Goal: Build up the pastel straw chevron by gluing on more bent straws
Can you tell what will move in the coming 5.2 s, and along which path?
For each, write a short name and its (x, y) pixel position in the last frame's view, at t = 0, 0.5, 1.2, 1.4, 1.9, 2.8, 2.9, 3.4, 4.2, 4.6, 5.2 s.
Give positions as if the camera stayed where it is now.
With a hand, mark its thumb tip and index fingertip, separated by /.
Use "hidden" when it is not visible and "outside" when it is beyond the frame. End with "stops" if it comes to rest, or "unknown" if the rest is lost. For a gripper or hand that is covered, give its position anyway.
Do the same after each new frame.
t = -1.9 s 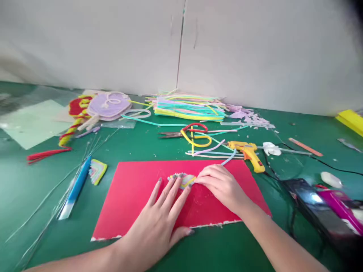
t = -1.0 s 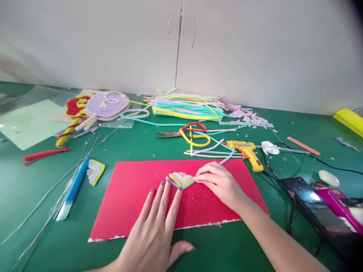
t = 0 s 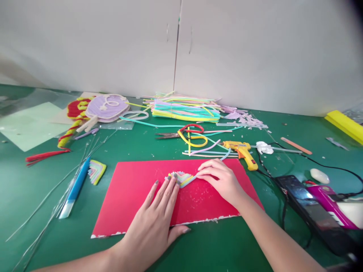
pastel striped chevron piece: (183, 178) (183, 178) (183, 178) (183, 178) (183, 178) (185, 155) (186, 151) (189, 152) stops
bent light blue straw: (195, 178) (203, 174) stops
yellow hot glue gun: (242, 150) (241, 148) (245, 146) (243, 146) (252, 138) (252, 144) (240, 146) (230, 150) stops
left hand: (190, 228)/(181, 186) (188, 221)/(186, 184) (186, 213)/(179, 179) (190, 209)/(188, 178) (181, 158)/(183, 161) (184, 161)/(182, 160) (188, 158)/(183, 158) (192, 158)/(191, 155) stops
right hand: (200, 175)/(196, 176) (246, 151)/(250, 153) (248, 152)/(249, 154) (246, 151)/(249, 153) (250, 150)/(252, 146) (239, 158)/(248, 151) (224, 163)/(239, 150) (225, 162)/(231, 159) (225, 163)/(229, 160) (227, 163)/(229, 158) (229, 162)/(229, 157)

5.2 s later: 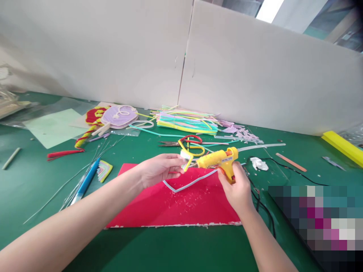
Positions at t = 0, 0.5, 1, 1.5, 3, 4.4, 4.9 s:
pastel striped chevron piece: (187, 159) (188, 159) (189, 161) (190, 164) (195, 172) (184, 163) (181, 161)
yellow hot glue gun: (221, 159) (225, 157) (228, 156) (229, 156) (228, 156) (239, 159) (239, 162)
left hand: (189, 161)/(188, 162) (190, 163)/(190, 163) (191, 164)/(191, 163) (193, 168)/(193, 166) (199, 179)/(195, 177) (185, 168)/(181, 166) (182, 165)/(179, 166)
right hand: (221, 171)/(221, 166) (224, 169)/(225, 165) (226, 167)/(228, 167) (227, 167)/(229, 166) (228, 168)/(228, 166) (238, 163)/(246, 159) (197, 182)/(195, 183)

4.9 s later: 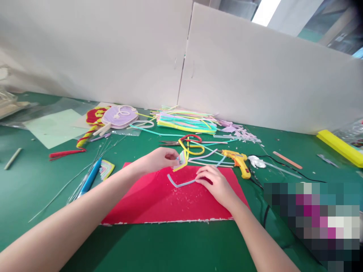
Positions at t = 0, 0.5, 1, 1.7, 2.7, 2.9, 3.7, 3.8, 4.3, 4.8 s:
pastel striped chevron piece: (181, 159) (181, 163) (179, 161) (176, 157) (183, 182) (183, 182) stops
bent light blue straw: (195, 181) (200, 185) (207, 179) (189, 180) (195, 180) (195, 181) (195, 181) (196, 180) (195, 177) (188, 184)
left hand: (183, 163)/(180, 164) (181, 166)/(179, 164) (180, 164)/(179, 161) (178, 158)/(175, 156) (181, 180)/(181, 181) (180, 180)/(180, 181) (182, 180)/(182, 178) (181, 176)/(183, 177) (175, 188)/(179, 187) (175, 189)/(178, 188)
right hand: (197, 180)/(195, 180) (202, 185)/(198, 186) (215, 179)/(208, 178) (199, 178)/(192, 181) (204, 176)/(195, 181) (205, 176)/(195, 181) (204, 176)/(195, 181) (204, 176)/(195, 181) (201, 179)/(195, 176) (192, 184)/(187, 184)

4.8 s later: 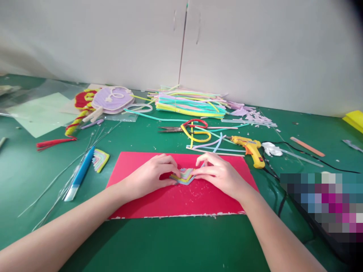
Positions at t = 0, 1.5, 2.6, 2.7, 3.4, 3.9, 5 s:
left hand: (177, 181)/(181, 180) (172, 176)/(177, 177) (173, 170)/(174, 171) (173, 171)/(174, 171) (172, 171)/(175, 173) (172, 168)/(173, 170) (171, 176)/(174, 178)

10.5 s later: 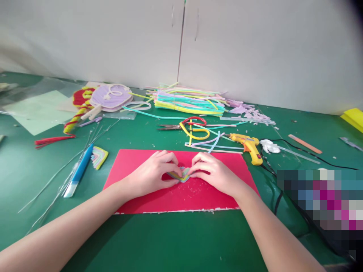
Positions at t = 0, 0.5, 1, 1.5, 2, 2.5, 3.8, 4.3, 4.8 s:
pastel striped chevron piece: (183, 174) (181, 174) (180, 173) (178, 170) (177, 166) stops
bent light blue straw: (188, 178) (188, 178) (188, 178) (215, 143) (197, 157) stops
red and yellow handled scissors: (184, 127) (184, 127) (184, 127) (184, 127) (184, 127) (184, 127) (183, 126) (184, 112) (210, 120)
left hand: (179, 181)/(181, 179) (174, 178)/(177, 176) (167, 172)/(170, 171) (192, 201)/(196, 174) (178, 170)/(186, 160) (163, 149)/(161, 152) (166, 144)/(168, 150) (164, 143)/(168, 148) (163, 143)/(169, 150)
right hand: (192, 174)/(187, 176) (192, 175)/(188, 176) (192, 175)/(188, 175) (198, 167)/(195, 170) (206, 157)/(204, 154) (208, 153)/(211, 152) (197, 129)/(194, 124) (187, 122)/(191, 112) (206, 120)/(199, 127)

